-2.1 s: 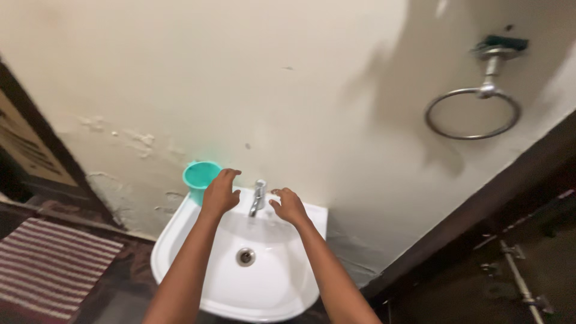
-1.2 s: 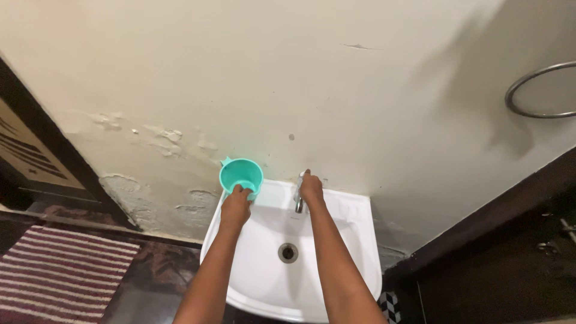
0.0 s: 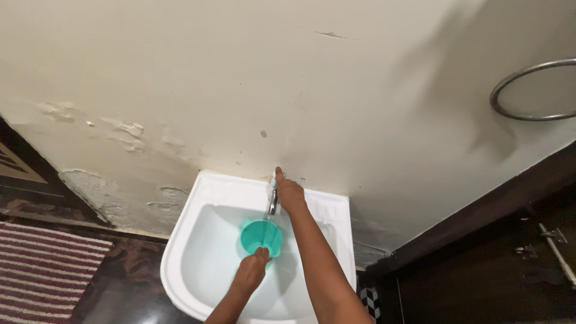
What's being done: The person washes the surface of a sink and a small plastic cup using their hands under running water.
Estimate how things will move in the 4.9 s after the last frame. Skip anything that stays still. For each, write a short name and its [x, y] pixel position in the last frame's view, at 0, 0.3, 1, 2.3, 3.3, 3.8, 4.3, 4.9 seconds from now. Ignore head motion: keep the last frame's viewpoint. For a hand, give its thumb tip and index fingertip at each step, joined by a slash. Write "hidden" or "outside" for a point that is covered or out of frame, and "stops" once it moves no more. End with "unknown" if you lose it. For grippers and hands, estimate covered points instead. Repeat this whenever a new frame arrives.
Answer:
left hand: [267, 259]/[264, 257] [282, 268]/[271, 262] [278, 209]/[268, 208] [280, 207]/[265, 192] [287, 197]/[270, 182] [281, 196]/[267, 179] [275, 215]/[265, 216] [277, 201]/[269, 187]
right hand: [284, 187]/[279, 168] [283, 186]/[278, 167] [280, 190]/[273, 166] [288, 186]/[284, 183] [278, 178]/[272, 179] [281, 192]/[279, 187] [269, 224]/[263, 219] [277, 186]/[271, 180]

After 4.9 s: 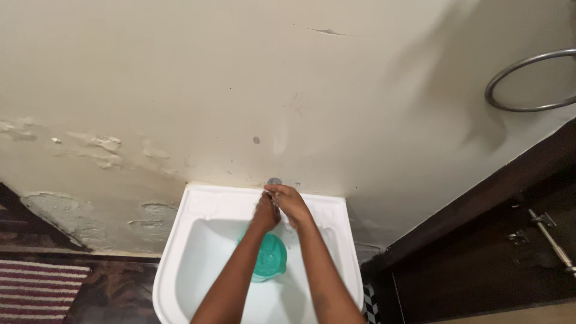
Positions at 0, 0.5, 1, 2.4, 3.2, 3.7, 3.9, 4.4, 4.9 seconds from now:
left hand: [276, 208]/[266, 193] [279, 198]/[271, 194] [279, 198]/[269, 191] [280, 197]/[270, 188] [283, 200]/[277, 182] [280, 201]/[268, 196] [281, 198]/[269, 199] [283, 198]/[267, 199] [279, 221]/[265, 223]
right hand: [277, 192]/[270, 187] [277, 236]/[274, 232] [297, 214]/[295, 213] [271, 234]/[271, 229] [269, 195]/[265, 188] [284, 184]/[274, 186] [282, 188]/[273, 197] [264, 227]/[284, 201] [276, 229]/[279, 205]

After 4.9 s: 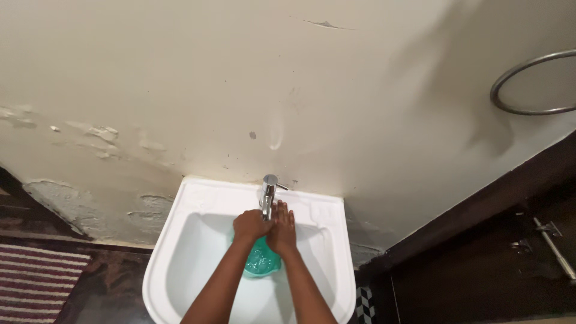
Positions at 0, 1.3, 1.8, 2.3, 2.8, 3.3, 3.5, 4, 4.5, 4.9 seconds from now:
left hand: [274, 220]/[261, 221] [271, 214]/[266, 217] [213, 224]/[209, 209] [211, 212]/[204, 192] [244, 228]/[249, 218] [237, 215]/[230, 192] [266, 227]/[260, 201] [275, 208]/[259, 188] [269, 206]/[264, 192] [273, 206]/[265, 193]
right hand: [271, 228]/[275, 204] [279, 203]/[273, 208] [265, 240]/[263, 238] [218, 212]/[217, 204] [268, 244]/[269, 241] [243, 219]/[242, 207] [279, 229]/[275, 219] [326, 212]/[336, 205] [311, 216]/[316, 207] [280, 215]/[287, 201]

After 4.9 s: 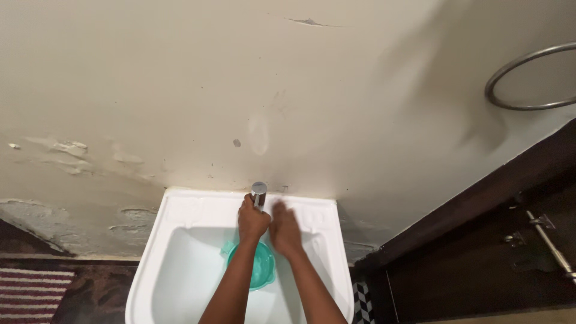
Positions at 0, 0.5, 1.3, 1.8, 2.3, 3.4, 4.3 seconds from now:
right hand: [272, 220]/[278, 205] [274, 214]/[289, 199] [300, 214]/[320, 200] [285, 215]/[302, 205] [278, 209]/[275, 209] [277, 217]/[278, 218] [284, 220]/[297, 202]

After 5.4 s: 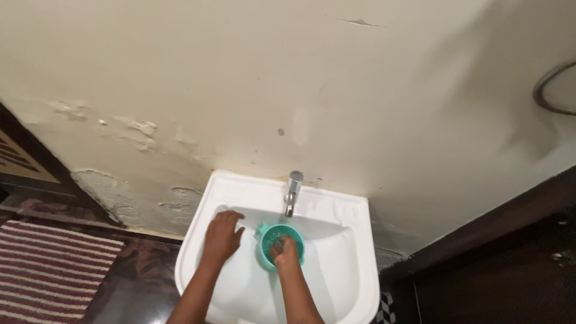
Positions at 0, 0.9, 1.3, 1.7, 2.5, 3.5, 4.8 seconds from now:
left hand: [242, 230]/[240, 218] [220, 233]/[227, 208] [216, 232]/[219, 213] [220, 221]/[216, 196] [214, 212]/[212, 194] [217, 210]/[215, 193] [224, 195]/[235, 180]
right hand: [282, 235]/[280, 236] [194, 213]/[210, 201] [200, 191]/[219, 176] [220, 202]/[241, 193] [209, 202]/[220, 186] [247, 203]/[273, 190] [203, 197]/[213, 185]

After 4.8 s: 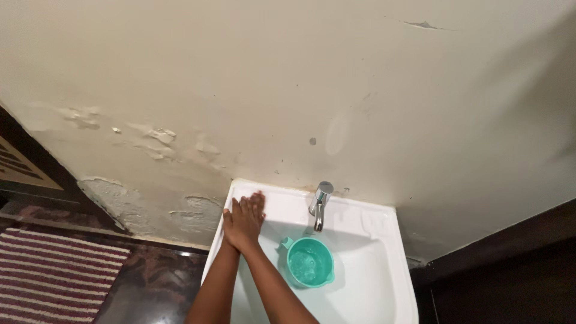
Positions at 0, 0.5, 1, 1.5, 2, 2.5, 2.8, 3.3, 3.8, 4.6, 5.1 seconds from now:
left hand: [248, 207]/[258, 191] [256, 223]/[263, 211] [256, 213]/[254, 197] [253, 228]/[256, 206] [258, 231]/[256, 208] [257, 229]/[254, 206] [243, 223]/[248, 200] [252, 218]/[251, 198] [253, 217]/[250, 197] [253, 218]/[250, 198] [296, 221]/[299, 216]
right hand: [226, 210]/[235, 196] [268, 211]/[285, 200] [264, 213]/[287, 198] [259, 215]/[274, 198] [311, 248]/[306, 246] [293, 220]/[289, 221] [226, 214]/[237, 199] [262, 208]/[283, 197] [268, 212]/[292, 201] [290, 246]/[306, 230] [311, 246]/[310, 245]

